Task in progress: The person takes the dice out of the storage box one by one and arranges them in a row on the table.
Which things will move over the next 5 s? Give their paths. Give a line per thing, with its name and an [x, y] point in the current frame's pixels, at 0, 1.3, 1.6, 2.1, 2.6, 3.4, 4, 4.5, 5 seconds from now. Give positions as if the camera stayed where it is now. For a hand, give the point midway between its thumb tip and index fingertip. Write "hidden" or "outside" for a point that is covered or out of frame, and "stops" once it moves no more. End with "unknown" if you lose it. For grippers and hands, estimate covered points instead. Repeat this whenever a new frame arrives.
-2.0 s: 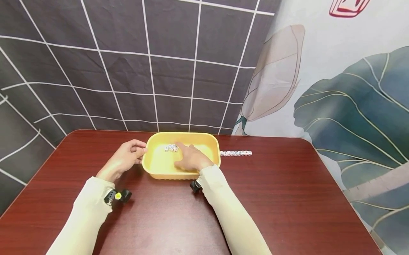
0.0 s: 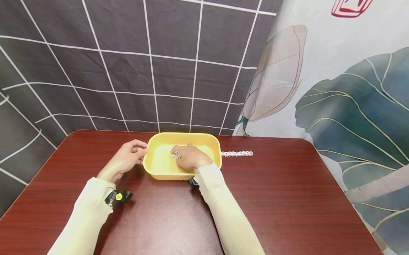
small white die: hidden [187, 161] [187, 157] [196, 152] [208, 146] [224, 143] [240, 142] [251, 144] [255, 149]
right hand: [177, 157] [190, 162] [189, 160] [197, 155] [210, 149] [227, 145] [242, 144] [254, 146] [259, 150]

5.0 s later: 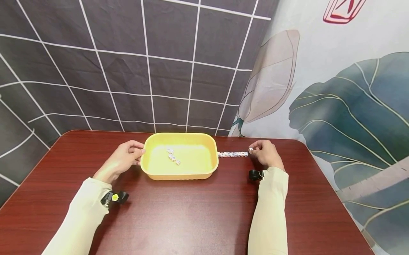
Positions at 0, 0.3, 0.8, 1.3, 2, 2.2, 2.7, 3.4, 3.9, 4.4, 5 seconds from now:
small white die: [178, 163] [178, 163] [178, 163] [178, 163] [178, 163] [178, 163] [178, 163] [178, 163] [178, 163] [180, 162] [187, 156]
right hand: [254, 151] [253, 153] [254, 155] [253, 151] [234, 142] [226, 142] [204, 146] [184, 160] [182, 165] [183, 165] [190, 158]

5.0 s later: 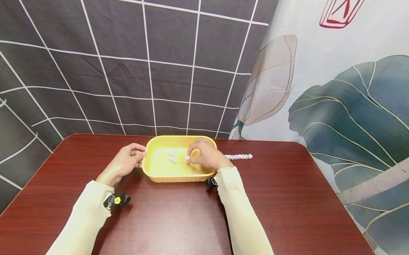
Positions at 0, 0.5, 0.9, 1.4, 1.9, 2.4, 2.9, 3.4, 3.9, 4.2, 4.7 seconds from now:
small white die: [188, 158] [191, 156] [196, 152] [201, 150] [209, 146] [218, 144] [224, 143] [237, 143] [245, 146] [249, 147] [253, 148]
right hand: [191, 161] [195, 158] [200, 155] [205, 152] [213, 149] [221, 146] [228, 146] [241, 146] [249, 148] [253, 148] [257, 150]

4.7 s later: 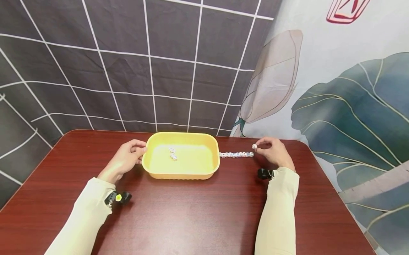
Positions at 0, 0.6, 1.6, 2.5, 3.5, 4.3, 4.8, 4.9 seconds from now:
right hand: [259, 148] [261, 153] [259, 155] [250, 145] [227, 141] [211, 141] [199, 144] [196, 145]

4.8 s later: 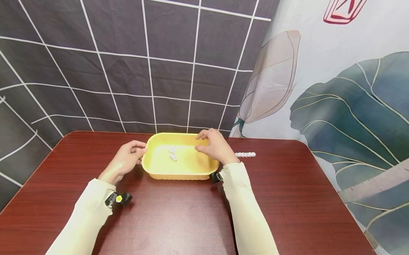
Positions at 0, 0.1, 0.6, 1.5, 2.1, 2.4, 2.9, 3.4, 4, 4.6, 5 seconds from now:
small white die: [175, 159] [175, 159] [175, 159] [175, 159] [175, 158] [175, 159] [175, 159] [176, 160] [177, 155] [185, 150] [190, 148]
right hand: [198, 144] [196, 145] [186, 149] [178, 157] [178, 159] [178, 160] [178, 161] [179, 162] [180, 159] [189, 153] [194, 150]

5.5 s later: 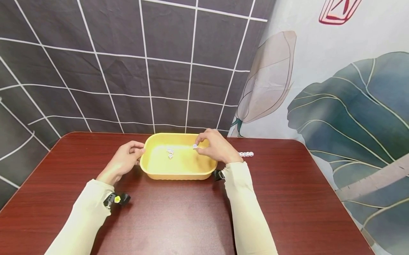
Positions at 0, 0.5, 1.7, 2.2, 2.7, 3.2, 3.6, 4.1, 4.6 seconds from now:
small white die: [196, 147] [203, 145] [222, 141] [232, 140] [241, 143] [251, 144] [256, 149] [257, 152] [255, 154]
right hand: [199, 149] [208, 147] [226, 144] [236, 144] [246, 145] [256, 146] [260, 151] [260, 155] [260, 155]

